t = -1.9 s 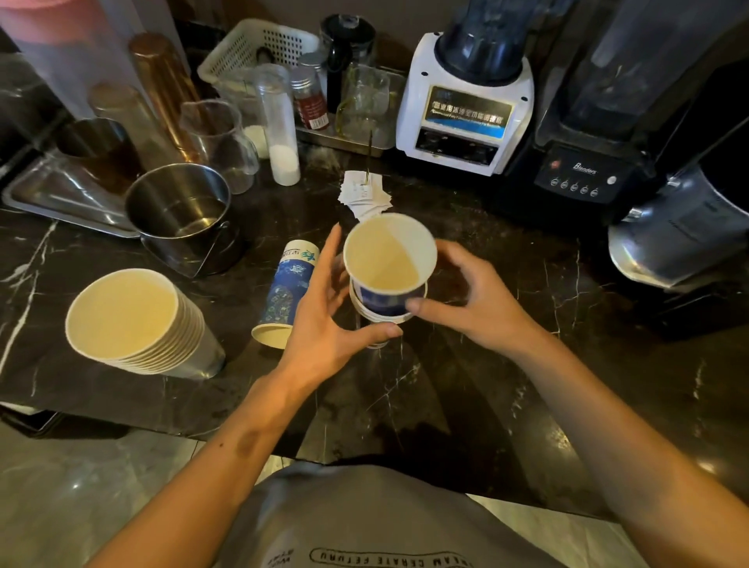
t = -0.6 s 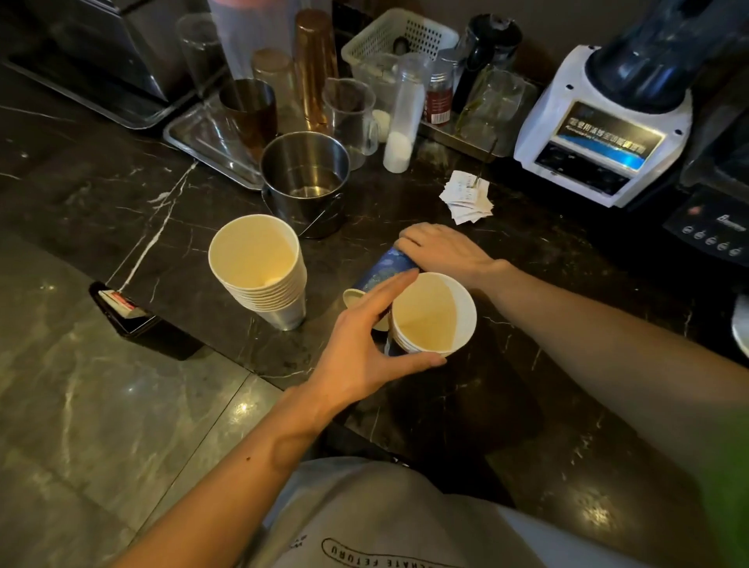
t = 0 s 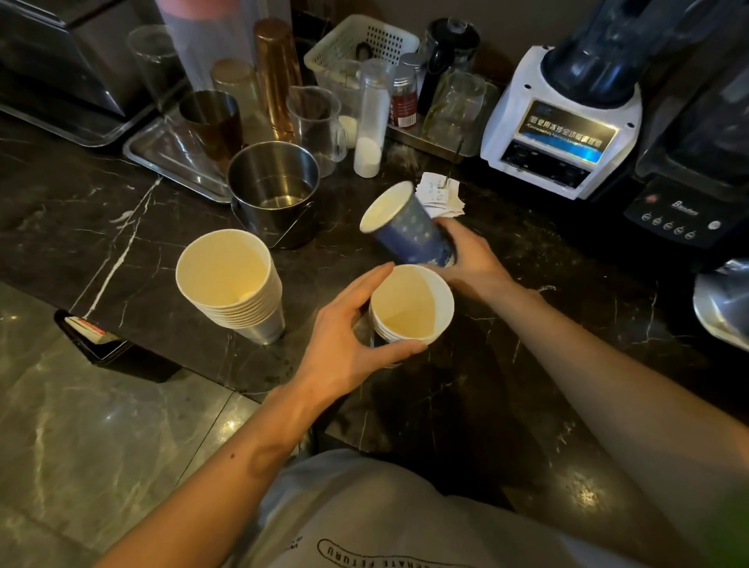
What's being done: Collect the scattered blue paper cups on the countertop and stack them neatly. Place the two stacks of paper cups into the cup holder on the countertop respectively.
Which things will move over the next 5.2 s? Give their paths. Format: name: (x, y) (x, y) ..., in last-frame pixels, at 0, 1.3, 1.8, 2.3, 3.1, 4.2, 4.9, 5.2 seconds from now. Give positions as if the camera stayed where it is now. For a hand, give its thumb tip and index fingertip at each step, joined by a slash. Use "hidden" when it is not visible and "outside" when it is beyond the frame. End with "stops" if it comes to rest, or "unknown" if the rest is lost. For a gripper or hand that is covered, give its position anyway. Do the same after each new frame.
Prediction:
blue paper cup: (408, 228) (422, 294) hidden hidden hidden hidden hidden hidden
stack of blue paper cups: (400, 324) (407, 314) (397, 300) (349, 292) outside hidden hidden hidden
stack of white paper cups: (234, 285) (234, 285) (234, 285) (229, 287) (729, 531) outside hidden hidden
left hand: (416, 343)/(386, 266) (413, 321)/(394, 250) (328, 347)/(309, 338) (273, 328)/(212, 272) outside/(692, 464) outside unknown
right hand: (414, 264)/(431, 218) (435, 299)/(436, 251) (386, 341)/(412, 284) (329, 332)/(362, 279) outside unknown

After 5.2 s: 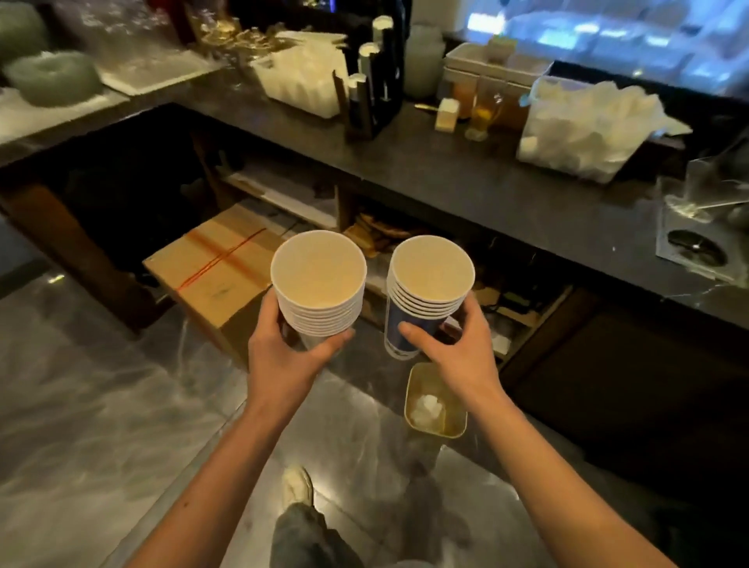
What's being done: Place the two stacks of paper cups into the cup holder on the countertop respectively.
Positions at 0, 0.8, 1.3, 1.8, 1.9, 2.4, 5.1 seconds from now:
stack of blue paper cups: (424, 295) (415, 128) (429, 100) (426, 96) (425, 98) (431, 92) (347, 64)
stack of white paper cups: (318, 288) (361, 114) (390, 96) (396, 101) (393, 103) (400, 104) (362, 24)
left hand: (353, 327)/(301, 268) (374, 141)/(356, 109) (396, 120)/(383, 93) (397, 122)/(390, 100) (396, 124)/(389, 100) (400, 123)/(393, 102) (345, 62)/(350, 73)
right hand: (399, 319)/(443, 270) (400, 147)/(433, 130) (415, 122)/(442, 105) (412, 116)/(441, 101) (412, 117)/(440, 103) (419, 111)/(445, 95) (348, 63)/(353, 68)

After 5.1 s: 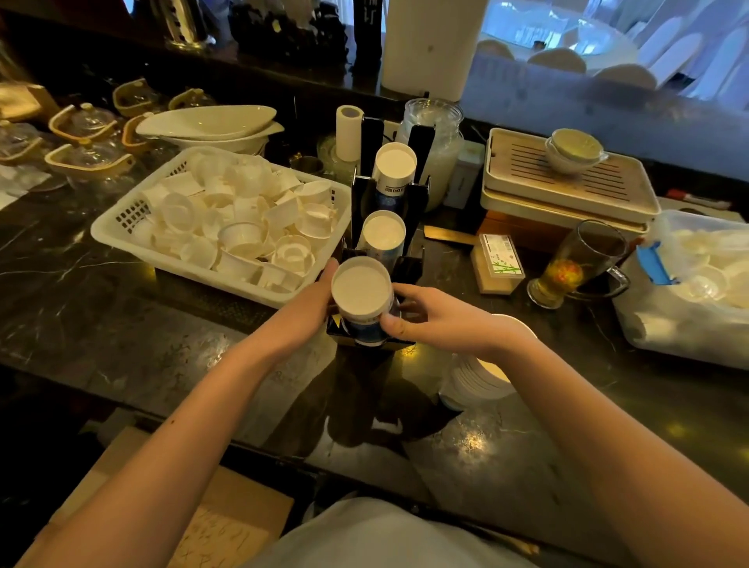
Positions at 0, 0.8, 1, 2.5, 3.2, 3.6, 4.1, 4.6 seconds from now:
stack of blue paper cups: (364, 301) (374, 310) (377, 309) (377, 303) stops
stack of white paper cups: (482, 369) (482, 369) (482, 369) (534, 315) (395, 246) (398, 176) (394, 217) (391, 218)
left hand: (338, 260)/(355, 283) (371, 316)/(371, 270) (377, 316)/(379, 275) (484, 312)/(457, 219) (367, 177)/(384, 165) (363, 165)/(395, 168) (368, 211)/(385, 219) (384, 223)/(376, 180)
right hand: (375, 321)/(370, 292) (386, 321)/(378, 273) (385, 321)/(381, 270) (541, 280)/(547, 225) (417, 198)/(411, 177) (410, 167)/(403, 209) (418, 195)/(409, 239) (401, 226)/(404, 186)

